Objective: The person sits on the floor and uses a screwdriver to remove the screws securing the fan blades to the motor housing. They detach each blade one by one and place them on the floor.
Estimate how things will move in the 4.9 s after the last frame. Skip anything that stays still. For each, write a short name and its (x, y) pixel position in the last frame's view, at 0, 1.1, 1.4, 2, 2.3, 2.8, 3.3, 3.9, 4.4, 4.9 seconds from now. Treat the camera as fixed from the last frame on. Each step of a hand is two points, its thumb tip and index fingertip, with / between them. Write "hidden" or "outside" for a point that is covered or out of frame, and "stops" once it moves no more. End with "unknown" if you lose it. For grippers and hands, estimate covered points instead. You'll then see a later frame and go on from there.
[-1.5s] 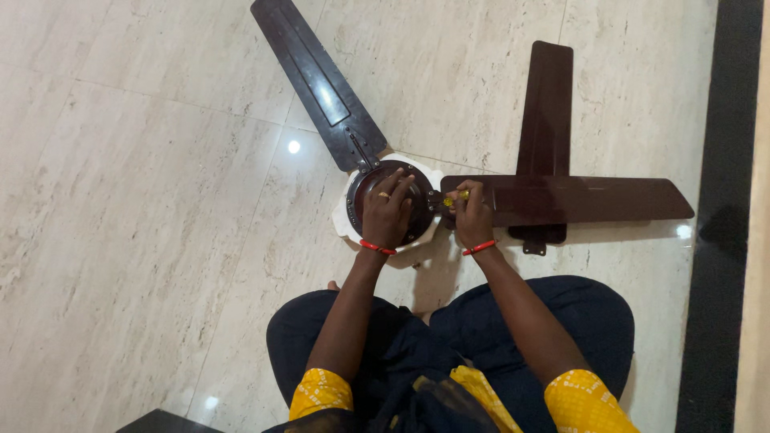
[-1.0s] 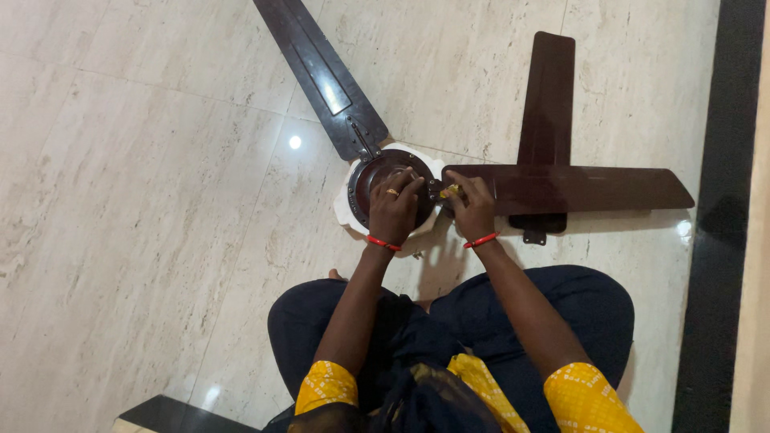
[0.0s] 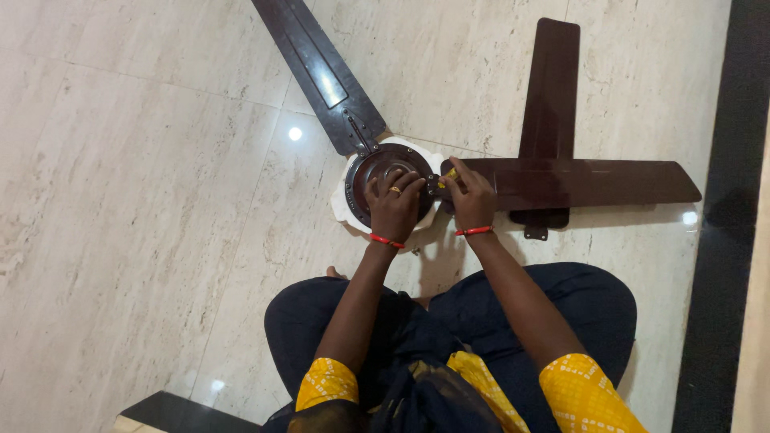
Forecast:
left hand: (416, 192)/(421, 181) (415, 194)/(421, 184) (415, 195)/(421, 186) (428, 194)/(427, 178) (430, 194)/(433, 179) (432, 192)/(430, 183) (431, 193)/(415, 161) (434, 195)/(425, 174) (435, 197)/(430, 169) (438, 197)/(438, 177)
right hand: (440, 179)/(451, 157) (436, 186)/(444, 169) (444, 185)/(447, 173) (428, 194)/(429, 172) (446, 176)/(445, 163) (430, 189)/(434, 179) (433, 192)/(427, 174) (440, 187)/(435, 175) (434, 192)/(432, 179) (440, 191)/(441, 179)

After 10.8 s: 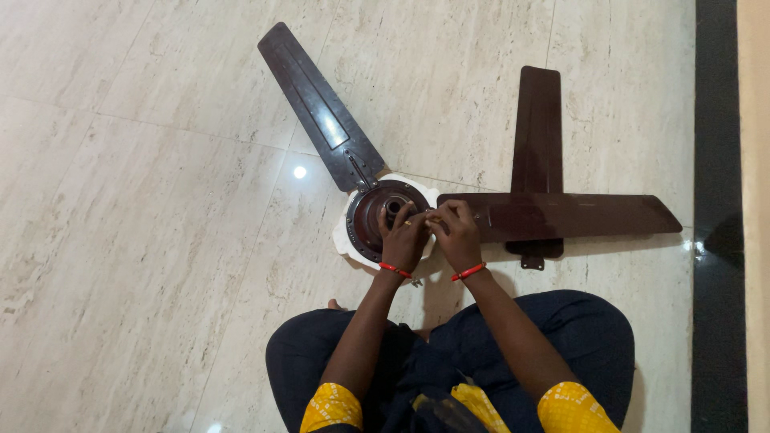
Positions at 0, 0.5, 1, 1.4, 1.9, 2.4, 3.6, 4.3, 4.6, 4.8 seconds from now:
small yellow screwdriver: (433, 219) (434, 218) (430, 218) (430, 217) (482, 211) (530, 253) (502, 251) (498, 262) (497, 261) (492, 253)
left hand: (428, 230)/(429, 212) (428, 231)/(431, 209) (425, 227)/(427, 207) (421, 224)/(427, 208) (428, 225)/(428, 215) (431, 228)/(428, 221) (407, 272)/(409, 271) (406, 273)/(407, 276) (406, 272)/(408, 276) (401, 267)/(404, 266)
right hand: (429, 223)/(431, 212) (432, 226)/(431, 219) (435, 220)/(428, 208) (433, 220)/(432, 209) (488, 211)/(490, 202) (539, 243)/(540, 238) (508, 237)/(506, 232) (499, 249)/(499, 242) (498, 247)/(498, 239) (500, 241)/(502, 229)

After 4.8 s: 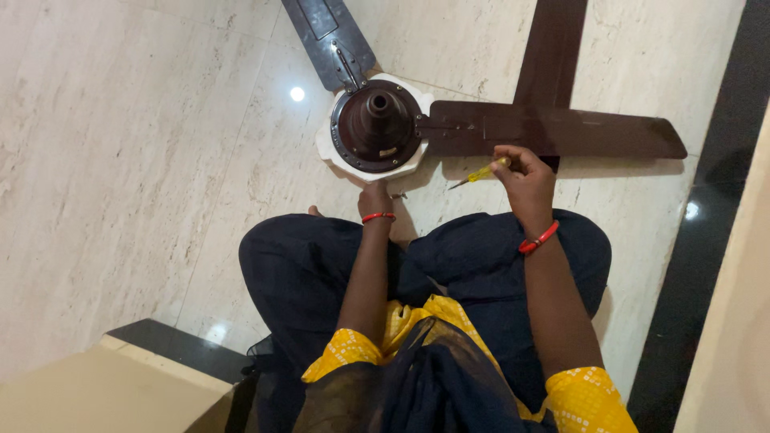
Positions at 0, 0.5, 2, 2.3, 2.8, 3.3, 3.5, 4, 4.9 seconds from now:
small yellow screwdriver: (480, 174) (451, 131) (426, 119) (419, 119) (433, 119) (417, 124) stops
left hand: (383, 185)/(386, 185) (360, 134)/(356, 129) (384, 130)/(385, 120) (393, 133)/(394, 121) (394, 137)/(394, 124) (393, 137)/(397, 125) (391, 139)/(395, 127) (400, 134)/(403, 122) (418, 135)/(416, 91)
right hand: (492, 162)/(496, 149) (457, 123)/(464, 113) (429, 118)/(431, 101) (420, 123)/(417, 106) (419, 121)/(430, 112) (418, 130)/(414, 105) (421, 126)/(421, 95) (418, 122)/(419, 105) (417, 127)/(421, 115)

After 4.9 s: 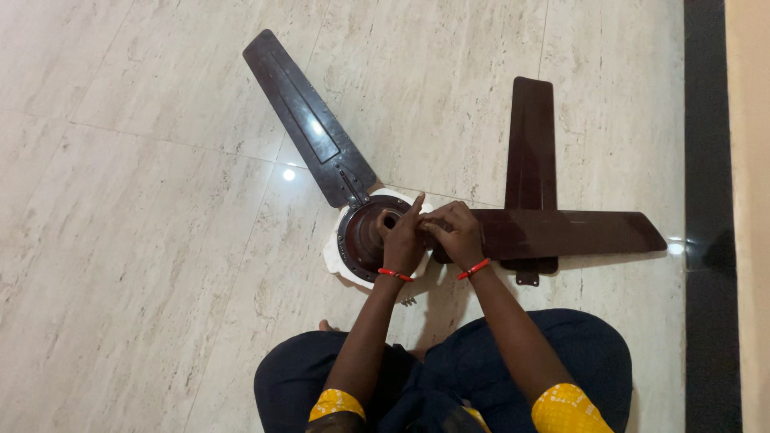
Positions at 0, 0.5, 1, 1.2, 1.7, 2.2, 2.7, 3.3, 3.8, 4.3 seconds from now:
left hand: (426, 231)/(421, 196) (418, 226)/(411, 196) (423, 228)/(423, 198) (422, 223)/(418, 194) (420, 225)/(410, 195) (419, 225)/(414, 198) (411, 230)/(415, 200) (416, 231)/(419, 215) stops

